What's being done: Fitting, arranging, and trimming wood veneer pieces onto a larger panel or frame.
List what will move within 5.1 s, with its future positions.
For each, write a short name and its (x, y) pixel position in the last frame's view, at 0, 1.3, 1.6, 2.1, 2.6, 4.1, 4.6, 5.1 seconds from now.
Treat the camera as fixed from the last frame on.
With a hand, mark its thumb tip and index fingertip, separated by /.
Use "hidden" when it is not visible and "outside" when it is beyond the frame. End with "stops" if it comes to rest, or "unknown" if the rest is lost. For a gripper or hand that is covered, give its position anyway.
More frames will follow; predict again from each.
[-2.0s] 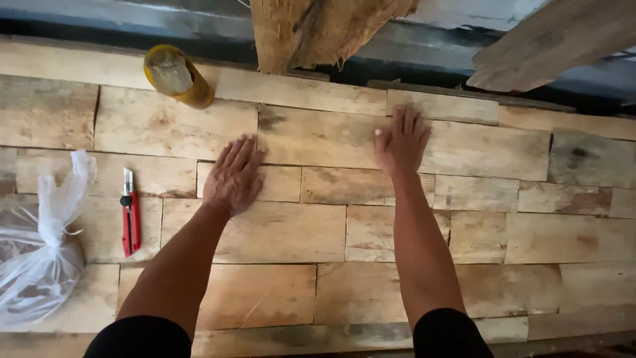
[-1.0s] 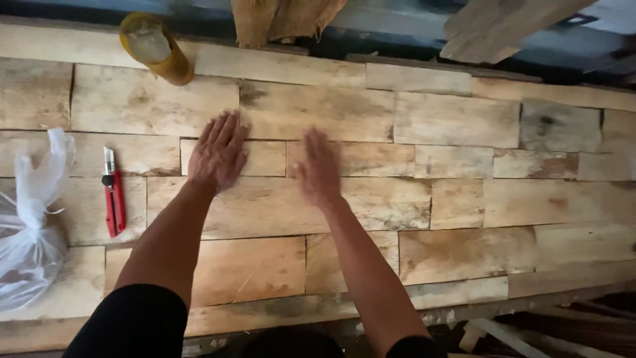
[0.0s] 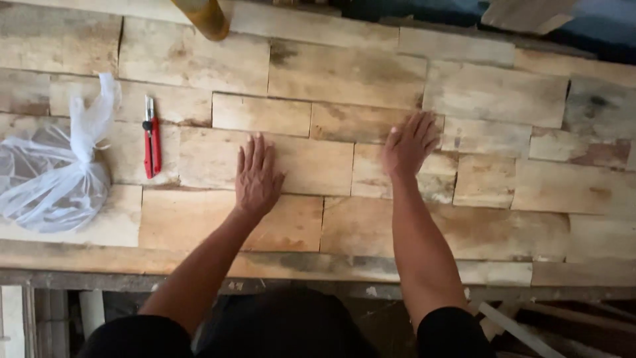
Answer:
left hand: (284, 175)/(273, 144) (296, 193)/(279, 161) (293, 191)/(274, 161) (216, 215)/(187, 193) (177, 223)/(136, 207) (362, 242)/(366, 218) (374, 246)/(373, 212) (375, 245)/(372, 212)
right hand: (395, 126)/(421, 111) (364, 217)/(399, 209) (348, 223)/(374, 205) (287, 225)/(302, 193) (285, 224)/(300, 193) (398, 226)/(410, 205) (394, 228)/(406, 205) (413, 256)/(441, 239)

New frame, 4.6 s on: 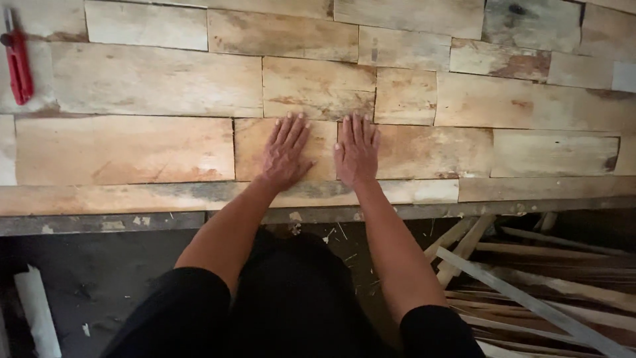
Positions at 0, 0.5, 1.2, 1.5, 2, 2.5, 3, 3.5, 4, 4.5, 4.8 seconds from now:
left hand: (315, 163)/(308, 122) (315, 162)/(308, 124) (319, 167)/(313, 123) (340, 173)/(344, 141) (343, 173)/(347, 146) (345, 173)/(349, 143) (342, 175)/(347, 145) stops
right hand: (338, 146)/(348, 117) (361, 176)/(390, 155) (360, 153)/(373, 127) (346, 150)/(356, 122) (366, 156)/(369, 134) (402, 143)/(426, 122) (450, 137)/(477, 135) (462, 140)/(494, 145) (444, 164)/(469, 157) (407, 200)/(432, 178) (387, 209)/(416, 184)

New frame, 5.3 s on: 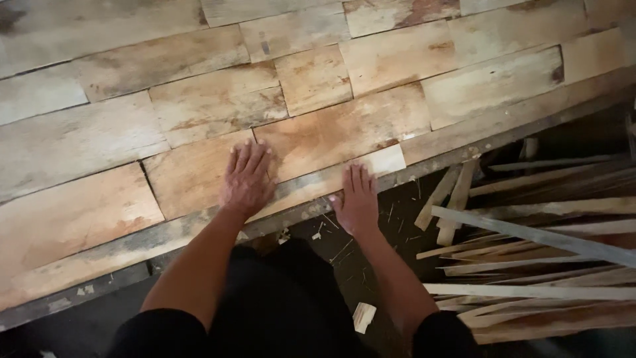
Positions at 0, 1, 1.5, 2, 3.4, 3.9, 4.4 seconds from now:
left hand: (276, 179)/(268, 150) (270, 177)/(267, 147) (273, 177)/(266, 143) (329, 188)/(326, 161) (346, 175)/(338, 160) (351, 175)/(342, 158) (347, 179)/(340, 161)
right hand: (331, 196)/(348, 166) (364, 192)/(364, 193) (335, 228)/(336, 218) (405, 170)/(406, 159) (377, 139)/(382, 136) (380, 139)/(386, 134) (391, 143)/(389, 141)

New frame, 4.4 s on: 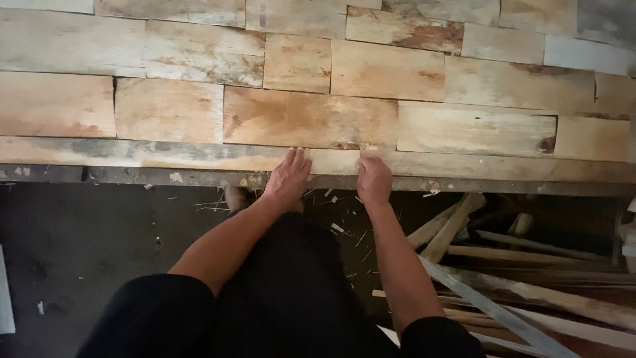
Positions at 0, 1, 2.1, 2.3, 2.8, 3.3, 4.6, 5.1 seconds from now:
left hand: (305, 180)/(305, 162) (303, 180)/(302, 164) (327, 184)/(332, 166) (336, 197)/(343, 172) (335, 186)/(346, 171) (334, 191)/(345, 175) (283, 163)/(279, 147) (17, 97)/outside
right hand: (360, 165)/(359, 163) (365, 175)/(359, 165) (356, 180)/(358, 163) (370, 180)/(359, 166) (367, 168)/(363, 153) (366, 166)/(363, 152) (321, 188)/(322, 166) (224, 207)/(222, 197)

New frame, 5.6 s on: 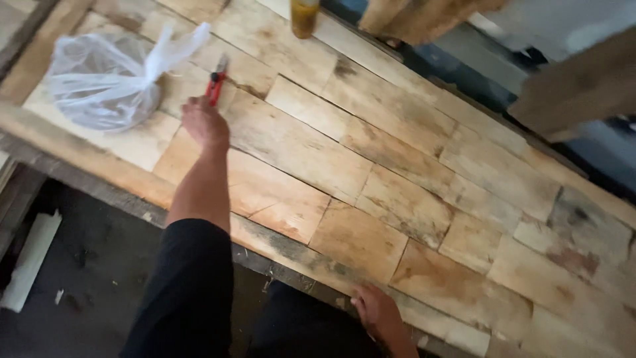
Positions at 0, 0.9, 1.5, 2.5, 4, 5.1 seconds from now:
red utility knife: (216, 83) (433, 280) outside outside outside outside
left hand: (210, 109)/(209, 102) (419, 292)/(416, 286) (461, 357)/(468, 350) (463, 356)/(472, 348) (450, 348)/(464, 342) (440, 354)/(451, 340)
right hand: (355, 302)/(359, 298) (419, 277)/(410, 270) outside outside outside outside/(498, 356)

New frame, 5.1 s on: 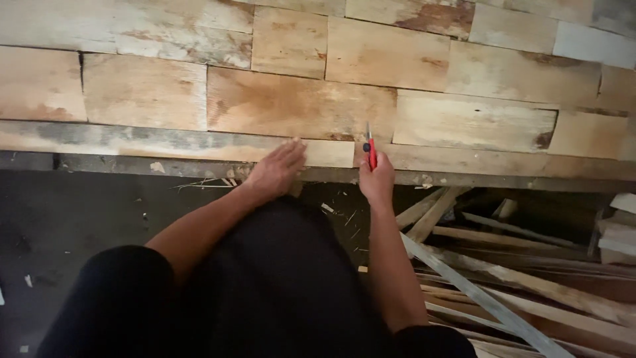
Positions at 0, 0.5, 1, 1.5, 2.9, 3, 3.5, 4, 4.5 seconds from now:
red utility knife: (370, 148) (372, 144) (373, 148) (377, 148) (381, 143) (403, 141) (379, 148) (377, 152) (396, 183)
short pale veneer piece: (328, 153) (328, 153) (328, 153) (328, 153) (343, 150) (360, 140) (337, 145) (311, 109) (318, 111)
left hand: (298, 174)/(303, 155) (302, 178)/(311, 161) (304, 176)/(312, 161) (303, 177)/(311, 161) (305, 177)/(310, 148) (304, 178)/(310, 145) (308, 158)/(312, 124) (299, 127)/(299, 104) (296, 132)/(303, 107)
right hand: (363, 159)/(370, 156) (366, 157)/(367, 149) (366, 156)/(365, 151) (365, 158)/(366, 152) (367, 154)/(370, 147) (386, 151)/(390, 146) (365, 153)/(370, 147) (363, 153)/(365, 153) (387, 191)/(390, 192)

